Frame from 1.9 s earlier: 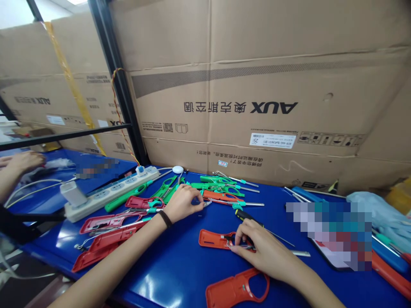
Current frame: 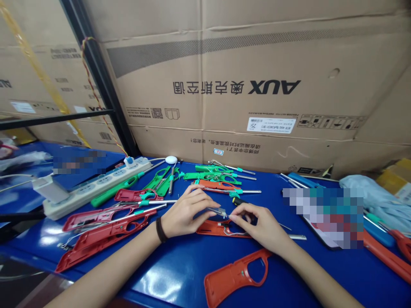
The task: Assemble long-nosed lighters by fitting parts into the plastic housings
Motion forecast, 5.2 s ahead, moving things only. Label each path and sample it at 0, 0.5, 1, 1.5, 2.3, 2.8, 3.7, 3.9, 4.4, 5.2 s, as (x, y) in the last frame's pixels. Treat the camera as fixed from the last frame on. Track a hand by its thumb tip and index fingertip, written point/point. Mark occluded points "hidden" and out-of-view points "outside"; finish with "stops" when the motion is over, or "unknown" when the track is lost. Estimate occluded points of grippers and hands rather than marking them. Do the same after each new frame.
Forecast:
small clear gas cartridge: (218, 211) (219, 212) (219, 212) (219, 214) (214, 223) (213, 228) stops
left hand: (214, 213)/(222, 208) (214, 214)/(223, 208) (214, 214)/(223, 208) (216, 215)/(223, 209) (216, 227)/(220, 224) (214, 234)/(221, 230) (218, 230)/(216, 227) (215, 221)/(213, 221) (211, 223)/(211, 217) (191, 206)/(188, 205)
right hand: (232, 216)/(231, 220) (232, 215)/(231, 219) (231, 215)/(230, 220) (232, 215)/(232, 221) (229, 225)/(230, 230) (230, 232)/(230, 235) (226, 232)/(220, 230) (225, 232)/(219, 229) (223, 239)/(218, 237) (236, 211)/(231, 212)

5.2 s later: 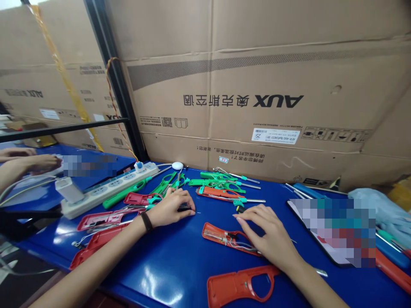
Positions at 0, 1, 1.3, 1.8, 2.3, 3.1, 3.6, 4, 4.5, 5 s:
orange lighter cover half: (240, 285) (241, 283) (234, 281) (233, 277) stops
teal plastic trigger: (240, 202) (240, 202) (240, 202) (240, 202) (240, 202) (240, 202) (241, 209) (243, 208) (237, 221) (243, 210)
left hand: (196, 212)/(193, 211) outside/(239, 285) (221, 266)/(223, 271) (232, 223)/(232, 220) (238, 202)/(233, 198) (233, 203)/(231, 203) (241, 213)/(239, 207) (241, 204)/(242, 208) (248, 211)/(242, 218) (248, 214)/(245, 208)
right hand: (241, 219)/(235, 220) (246, 214)/(242, 217) (251, 211)/(249, 215) (242, 249)/(245, 248) (243, 247)/(246, 246) (244, 225)/(246, 225) (258, 205)/(257, 210) (251, 210)/(246, 205) (242, 225)/(244, 210) (244, 216)/(245, 212)

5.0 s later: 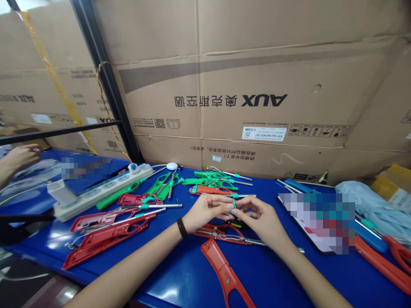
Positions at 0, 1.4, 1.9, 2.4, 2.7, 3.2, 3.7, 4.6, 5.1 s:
teal plastic trigger: (233, 205) (230, 213) (225, 219) (231, 232) (230, 232) (229, 233) (228, 232) stops
left hand: (236, 209)/(235, 204) (228, 212)/(234, 209) (224, 214)/(226, 217) (218, 233)/(218, 229) (215, 237)/(219, 232) (217, 238)/(221, 232) (218, 237)/(221, 231) (220, 239)/(226, 238) (222, 241)/(224, 237)
right hand: (233, 211)/(235, 208) (232, 215)/(241, 215) (234, 226)/(232, 227) (240, 235)/(240, 240) (239, 234)/(238, 240) (237, 236)/(235, 240) (238, 233)/(234, 238) (238, 231)/(236, 235) (239, 229)/(237, 232)

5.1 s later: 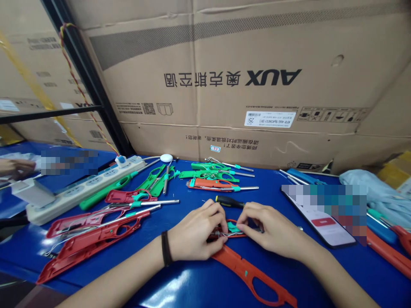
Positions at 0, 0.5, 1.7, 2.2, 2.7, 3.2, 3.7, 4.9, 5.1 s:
left hand: (225, 240)/(227, 235) (226, 242)/(231, 238) (227, 242)/(226, 243) (228, 241)/(227, 244) (227, 240)/(226, 244) (222, 238)/(227, 240) (225, 222)/(230, 223) (216, 226)/(233, 227) (219, 228)/(231, 234)
right hand: (243, 225)/(241, 229) (241, 228)/(238, 232) (241, 231)/(238, 238) (243, 231)/(239, 239) (252, 249)/(230, 233) (249, 237)/(231, 230) (252, 227)/(236, 225) (249, 233)/(244, 236) (248, 235)/(244, 239)

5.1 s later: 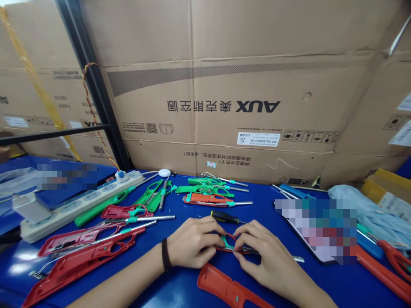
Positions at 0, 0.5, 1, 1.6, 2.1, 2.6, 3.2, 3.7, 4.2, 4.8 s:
orange lighter housing half with metal nozzle: (222, 243) (224, 246) (224, 245) (215, 243) (215, 243) (215, 243) (214, 242) stops
orange lighter cover half: (230, 291) (230, 290) (228, 261) (214, 228) (216, 232) (221, 226) (222, 205) (221, 207) (221, 212) (219, 227)
left hand: (213, 244)/(225, 250) outside/(229, 271) (222, 270)/(224, 272) (210, 220)/(201, 228) (208, 241)/(211, 229) (194, 215)/(196, 221) (198, 240)/(199, 240) (201, 241)/(203, 239) (199, 241)/(197, 233) (212, 240)/(216, 223)
right hand: (242, 251)/(238, 256) (245, 305)/(237, 279) (245, 272)/(232, 259) (240, 240)/(234, 226) (240, 239)/(238, 235) (250, 231)/(249, 231) (248, 220)/(247, 222) (248, 221)/(245, 224) (249, 221)/(247, 224) (245, 224)/(242, 224)

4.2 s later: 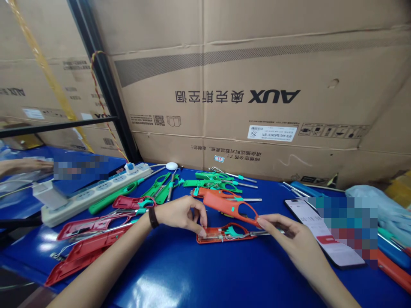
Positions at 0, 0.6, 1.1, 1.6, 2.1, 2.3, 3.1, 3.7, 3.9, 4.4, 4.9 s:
orange lighter cover half: (231, 208) (228, 223) (228, 226) (224, 220) (224, 224) (224, 223) (223, 226) (224, 227) (223, 228) (225, 229) (228, 233)
left hand: (208, 236)/(205, 227) (221, 236)/(224, 218) (223, 240)/(224, 224) (222, 235)/(211, 221) (224, 238)/(213, 224) (224, 239)/(213, 223) (223, 239)/(214, 225) (221, 240)/(212, 227) (221, 241)/(212, 228) (221, 243)/(214, 229) (221, 246)/(218, 229)
right hand: (260, 219)/(257, 221) (256, 221)/(251, 221) (255, 220)/(251, 222) (253, 236)/(250, 236) (250, 240)/(245, 242) (247, 239)/(243, 241) (247, 240)/(241, 244) (251, 242)/(243, 243) (250, 243)/(241, 244) (249, 237)/(249, 230) (247, 242)/(246, 234)

